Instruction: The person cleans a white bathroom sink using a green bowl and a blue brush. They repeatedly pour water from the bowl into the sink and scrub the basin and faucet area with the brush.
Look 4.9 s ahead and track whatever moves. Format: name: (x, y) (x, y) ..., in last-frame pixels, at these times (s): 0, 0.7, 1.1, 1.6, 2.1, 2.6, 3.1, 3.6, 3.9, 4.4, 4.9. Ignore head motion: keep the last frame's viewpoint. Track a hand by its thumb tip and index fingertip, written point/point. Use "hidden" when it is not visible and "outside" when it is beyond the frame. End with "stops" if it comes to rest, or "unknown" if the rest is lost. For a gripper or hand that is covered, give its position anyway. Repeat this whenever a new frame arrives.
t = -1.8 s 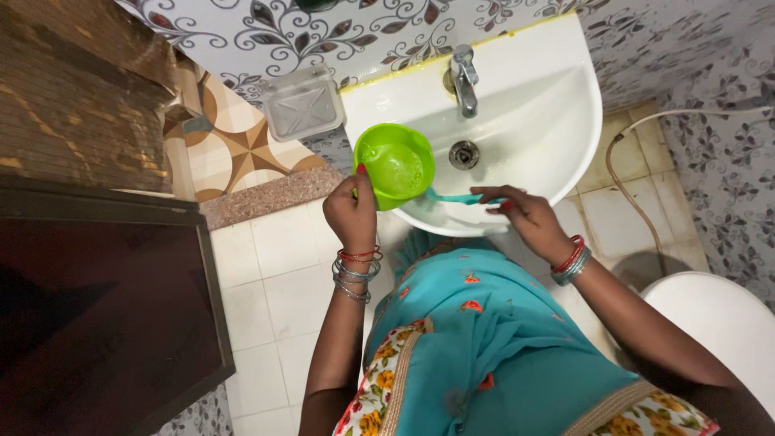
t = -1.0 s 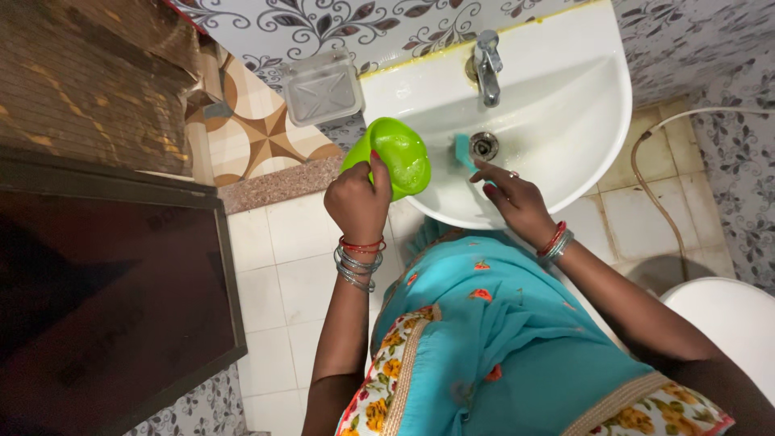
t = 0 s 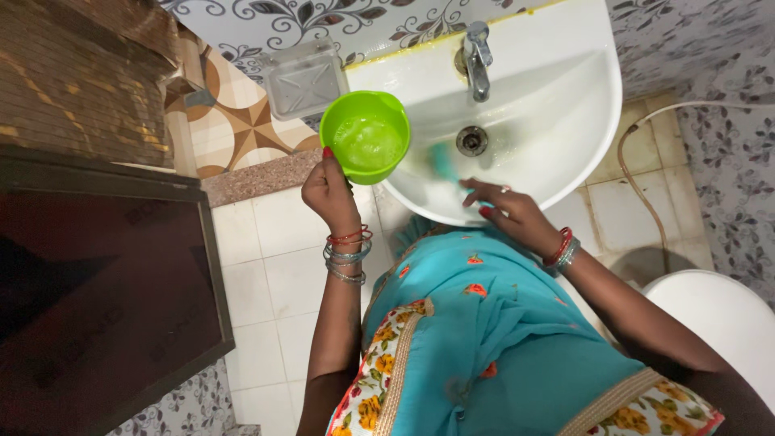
blue scrub brush: (460, 183) (449, 183) (437, 176) (456, 165) (514, 149) (510, 145) (526, 138) (486, 169) (480, 163) (447, 170) (428, 202)
left hand: (326, 152)/(346, 178) (332, 165)/(349, 185) (337, 166)/(349, 189) (337, 167)/(351, 186) (341, 165)/(354, 183) (339, 166)/(350, 185) (335, 164)/(350, 182) (336, 162)/(352, 182) (341, 163)/(356, 179) (336, 160)/(346, 166) (330, 169)/(341, 187)
right hand: (482, 210)/(469, 203) (481, 195)/(465, 189) (468, 200)/(453, 188) (452, 198)/(449, 186) (470, 185)/(474, 176) (478, 181)/(472, 168) (511, 173)/(509, 157) (492, 186)/(484, 172) (496, 183)/(483, 169) (466, 206)/(450, 189) (466, 202)/(451, 200)

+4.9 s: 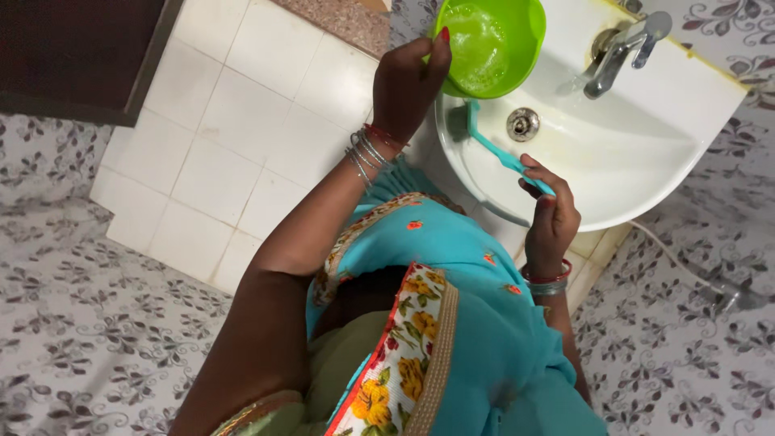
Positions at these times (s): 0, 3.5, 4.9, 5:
green plastic bowl with handle: (488, 42) (460, 77) (490, 28) (494, 25)
blue scrub brush: (504, 157) (545, 145) (594, 150) (581, 169)
left hand: (445, 41)/(431, 70) (426, 45)/(422, 68) (445, 40)/(441, 69) (445, 39)/(441, 69)
right hand: (542, 186)/(527, 172) (553, 179)/(555, 155) (542, 189)/(545, 174) (539, 194)/(538, 179)

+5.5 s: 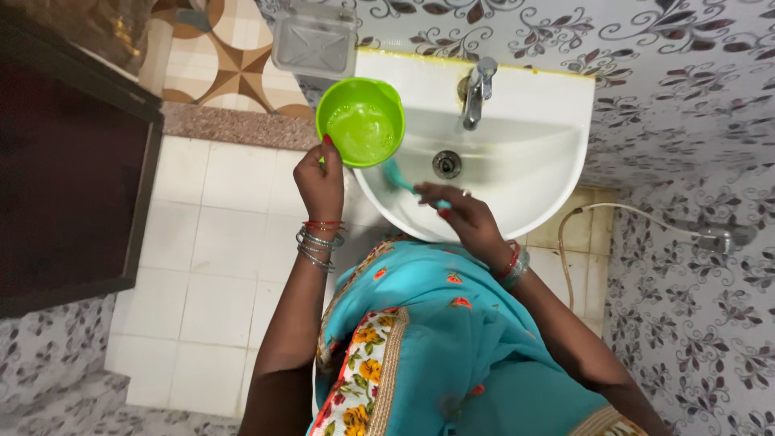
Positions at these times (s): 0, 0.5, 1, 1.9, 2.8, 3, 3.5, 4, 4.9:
blue scrub brush: (412, 189) (397, 164) (506, 186) (493, 175) (431, 180) (452, 174) (422, 181) (450, 173) (445, 183)
left hand: (329, 140)/(338, 161) (326, 137)/(333, 157) (327, 135)/(333, 154) (330, 132)/(339, 153) (314, 137)/(322, 169) (311, 138)/(320, 170) (307, 140)/(317, 171) (307, 139)/(315, 166) (315, 138)/(323, 167)
right hand: (440, 212)/(428, 198) (416, 189)/(407, 181) (452, 223)/(451, 211) (472, 206)/(467, 199) (445, 203)/(438, 194) (439, 197)/(434, 189) (445, 190)/(432, 182) (453, 188)/(444, 177) (421, 200)/(418, 187)

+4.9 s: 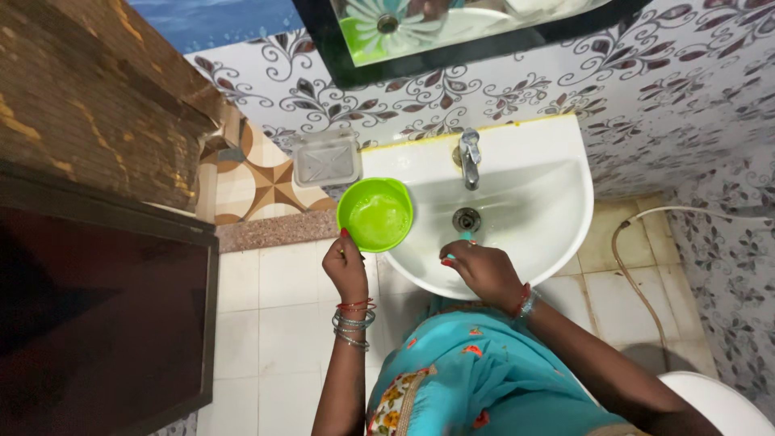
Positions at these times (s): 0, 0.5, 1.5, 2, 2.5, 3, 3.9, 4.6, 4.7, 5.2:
blue scrub brush: (463, 241) (438, 240) (458, 227) (440, 224) (476, 217) (452, 234) (503, 245) (518, 230) (493, 242) (454, 245)
right hand: (446, 261)/(441, 251) (451, 235)/(439, 228) (452, 229)/(451, 226) (475, 201)/(460, 203) (482, 206)/(476, 207) (480, 224)/(464, 218) (474, 278)/(475, 268) (512, 270)/(500, 259) (502, 275)/(489, 264) (487, 260)/(474, 253)

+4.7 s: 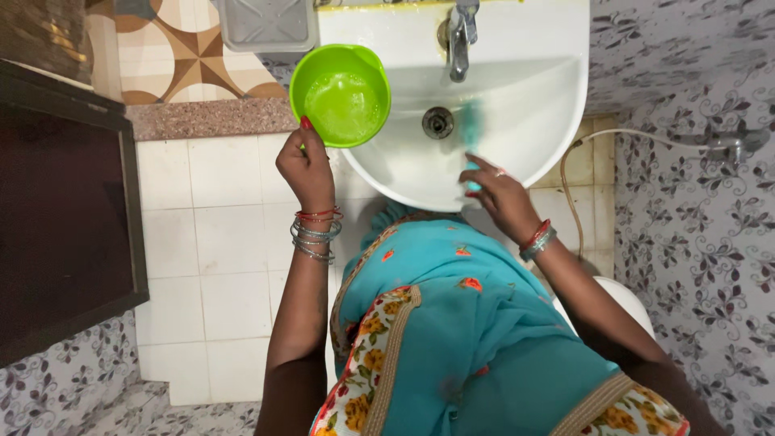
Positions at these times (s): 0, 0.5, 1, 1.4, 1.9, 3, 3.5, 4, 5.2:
green plastic bowl with handle: (340, 96) (339, 96) (339, 97) (338, 96) (338, 95) (338, 96) (339, 94) (360, 131) (336, 114)
blue scrub brush: (471, 153) (429, 154) (470, 141) (473, 139) (482, 148) (497, 135) (459, 163) (455, 159) (445, 148)
left hand: (307, 123)/(319, 150) (306, 125)/(318, 151) (308, 128)/(320, 148) (305, 125)/(319, 151) (305, 126)/(318, 147) (305, 125)/(316, 151) (306, 125)/(317, 146) (322, 134)/(324, 146) (293, 114)/(303, 132)
right hand: (475, 190)/(463, 178) (465, 173)/(451, 164) (463, 183)/(455, 169) (464, 178)/(459, 162) (465, 183)/(461, 170) (477, 159)/(476, 155) (507, 139)/(491, 145) (464, 168)/(453, 158) (455, 184)/(441, 160)

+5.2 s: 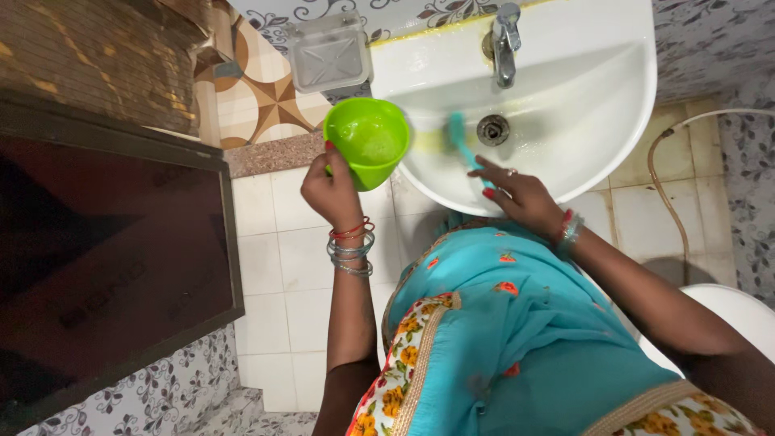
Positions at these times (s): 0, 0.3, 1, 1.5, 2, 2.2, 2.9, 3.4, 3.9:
green plastic bowl with handle: (367, 142) (360, 134) (380, 134) stops
blue scrub brush: (472, 161) (474, 165) (446, 174) (464, 164) (465, 175) (475, 151) (472, 157) (461, 172) (441, 161)
left hand: (330, 147)/(340, 161) (323, 153)/(342, 169) (341, 156)/(355, 177) (342, 164)/(357, 183) (344, 165)/(358, 184) (345, 163)/(359, 181) (349, 165)/(361, 180) (350, 162)/(364, 178) (352, 159)/(366, 178)
right hand: (486, 195)/(470, 173) (495, 197)/(479, 177) (476, 204)/(464, 187) (471, 202)/(462, 184) (480, 191)/(469, 180) (476, 186)/(467, 172) (477, 187)/(469, 171) (472, 186)/(462, 175) (452, 180)/(450, 172)

